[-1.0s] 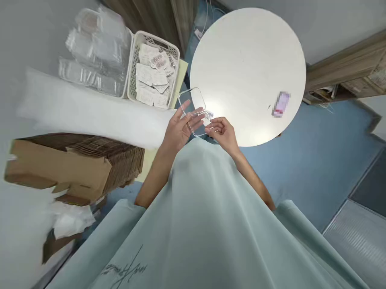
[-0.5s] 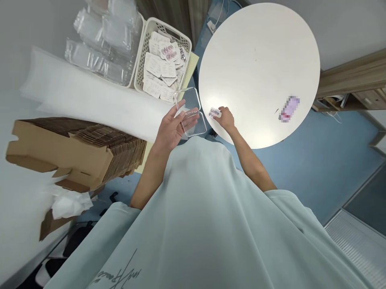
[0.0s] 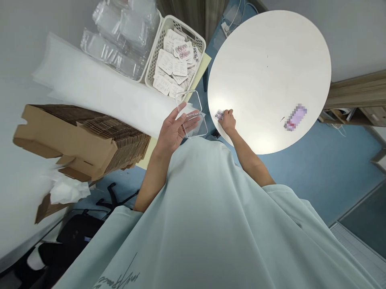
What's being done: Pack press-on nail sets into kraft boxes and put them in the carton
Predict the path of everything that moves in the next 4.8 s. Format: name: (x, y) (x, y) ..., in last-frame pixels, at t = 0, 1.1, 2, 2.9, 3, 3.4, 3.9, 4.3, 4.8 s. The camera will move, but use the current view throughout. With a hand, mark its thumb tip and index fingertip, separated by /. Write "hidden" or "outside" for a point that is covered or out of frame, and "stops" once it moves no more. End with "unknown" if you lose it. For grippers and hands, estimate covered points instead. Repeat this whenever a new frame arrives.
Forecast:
clear plastic hinged case: (192, 114) (219, 113) (218, 113) (223, 117) (224, 117) (220, 124) (219, 121) (221, 122) (228, 119)
card of purple press-on nails: (220, 116) (228, 118) (216, 124) (219, 129) (220, 129) (219, 126) (219, 122) (220, 122) (227, 119)
left hand: (187, 110)/(186, 101) (217, 106)/(219, 106) (211, 106)/(216, 105) (215, 115)/(220, 112) (215, 115)/(220, 113) (210, 101)/(220, 110) (214, 108)/(218, 108) (216, 109)/(221, 107) (220, 122)/(215, 112)
right hand: (221, 120)/(223, 114) (231, 117)/(233, 111) (218, 123)/(218, 117) (242, 99)/(234, 103) (243, 99)/(234, 102) (234, 124)/(230, 118) (223, 135)/(222, 128) (226, 130)/(222, 135) (231, 126)/(227, 132)

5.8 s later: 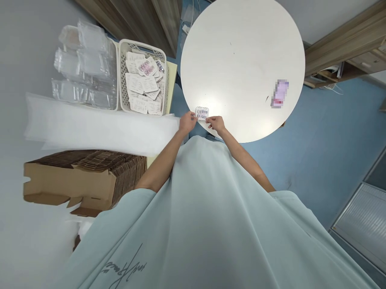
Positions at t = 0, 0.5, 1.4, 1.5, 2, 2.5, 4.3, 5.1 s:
clear plastic hinged case: (202, 114) (204, 117) (200, 116) (199, 117) (194, 118) (194, 118) hidden (203, 116)
card of purple press-on nails: (202, 115) (204, 117) (200, 116) (200, 116) (194, 118) (194, 118) hidden (203, 116)
white foam wrapping sheet: (101, 128) (101, 128) (101, 128) (101, 128) (101, 128) (89, 126) (237, 77) (235, 80)
left hand: (197, 118)/(196, 115) (199, 123)/(199, 118) (183, 128)/(184, 122) (172, 131)/(173, 125) (155, 136)/(146, 128) (149, 138)/(153, 136) (222, 105)/(218, 107) (209, 122)/(207, 112)
right hand: (206, 119)/(206, 122) (207, 123)/(207, 124) (202, 124)/(201, 124) (197, 125)/(197, 124) (158, 130)/(159, 129) (159, 134)/(159, 134) (252, 90)/(252, 89) (243, 109)/(243, 110)

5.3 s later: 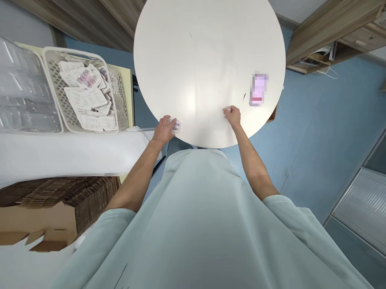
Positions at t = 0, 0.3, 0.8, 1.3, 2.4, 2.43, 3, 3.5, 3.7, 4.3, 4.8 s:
clear plastic hinged case: (176, 126) (184, 123) (206, 120) (206, 121) (205, 119) (206, 119) hidden hidden hidden hidden hidden
card of purple press-on nails: (176, 126) (184, 123) (206, 120) (206, 121) hidden hidden hidden hidden hidden hidden hidden
white foam wrapping sheet: (209, 80) (212, 82) (214, 86) (212, 85) (206, 82) (206, 82) (205, 81) (207, 82) (208, 83) (200, 95) (195, 97)
left hand: (175, 134)/(178, 121) (182, 131)/(182, 117) (205, 126)/(207, 113) (209, 127)/(207, 113) (197, 120)/(197, 120) (197, 120)/(197, 120) (198, 116)/(198, 118) (204, 118)/(200, 111) (213, 130)/(213, 117) (201, 134)/(206, 126) (200, 135)/(204, 126)
right hand: (223, 109)/(224, 111) (223, 120)/(227, 118) (227, 125)/(227, 128) (211, 125)/(210, 128) (209, 123)/(211, 122) (210, 123)/(212, 122) (207, 120)/(209, 122) (208, 121)/(210, 123) (209, 121)/(210, 123) (212, 127)/(209, 125) (210, 131)/(204, 124)

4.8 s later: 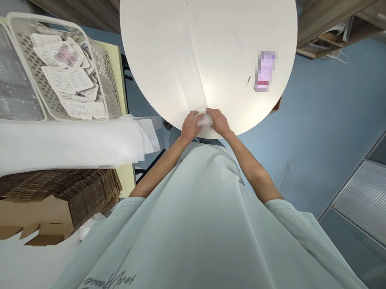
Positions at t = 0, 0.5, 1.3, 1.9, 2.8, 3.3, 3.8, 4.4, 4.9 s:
white foam wrapping sheet: (193, 82) (187, 74) (187, 77) (193, 93) (192, 89) (193, 98) (193, 98) (191, 95) (192, 106)
left hand: (200, 124)/(204, 114) (197, 109)/(191, 114) (200, 101)/(197, 89) (197, 129)/(201, 116) (194, 105)/(188, 99) (199, 122)/(199, 108) (192, 114)/(189, 114) (194, 107)/(195, 95) (199, 126)/(197, 108)
right hand: (211, 120)/(204, 112) (204, 107)/(205, 109) (199, 107)/(195, 97) (206, 126)/(199, 116) (199, 101)/(201, 95) (201, 120)/(197, 108) (201, 113)/(201, 109) (199, 107)/(192, 95) (199, 122)/(194, 110)

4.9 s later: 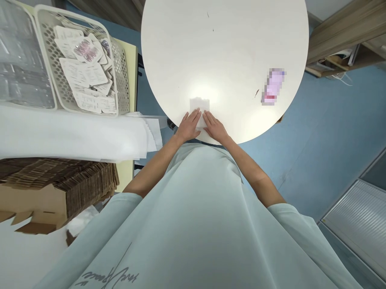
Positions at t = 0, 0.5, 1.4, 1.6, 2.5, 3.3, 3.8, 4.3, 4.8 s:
white foam wrapping sheet: (200, 111) (197, 115) (200, 112) (195, 108) (167, 100) stops
kraft cardboard box blank: (30, 206) (30, 206) (30, 206) (30, 206) (30, 206) (30, 206) (30, 206) (30, 206) (9, 201)
left hand: (203, 131)/(204, 113) (197, 119)/(194, 117) (198, 116)/(193, 112) (192, 113)/(189, 108) (159, 115)/(157, 109) (116, 160)/(119, 154) (61, 204)/(54, 202) (66, 200)/(74, 195) (69, 197)/(79, 190)
right hand: (204, 127)/(201, 114) (202, 117)/(203, 113) (203, 116)/(207, 117) (199, 114)/(203, 115) (185, 116)/(186, 115) (159, 140)/(163, 138) (80, 192)/(97, 179) (65, 206)/(74, 198) (85, 195)/(85, 184)

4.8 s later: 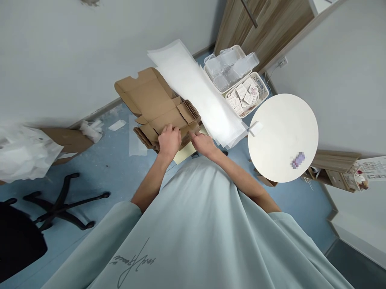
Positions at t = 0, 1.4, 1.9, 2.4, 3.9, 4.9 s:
kraft cardboard box blank: (154, 106) (280, 113) (304, 135) (272, 140) stops
left hand: (179, 132)/(182, 133) (267, 135)/(270, 133) (283, 148)/(288, 150) (258, 150)/(260, 154) (251, 146)/(252, 149) (254, 142)/(256, 138)
right hand: (192, 139)/(189, 132) (324, 141)/(328, 125) (308, 154)/(300, 150) (273, 156)/(270, 154) (272, 148)/(271, 144) (260, 155)/(269, 146)

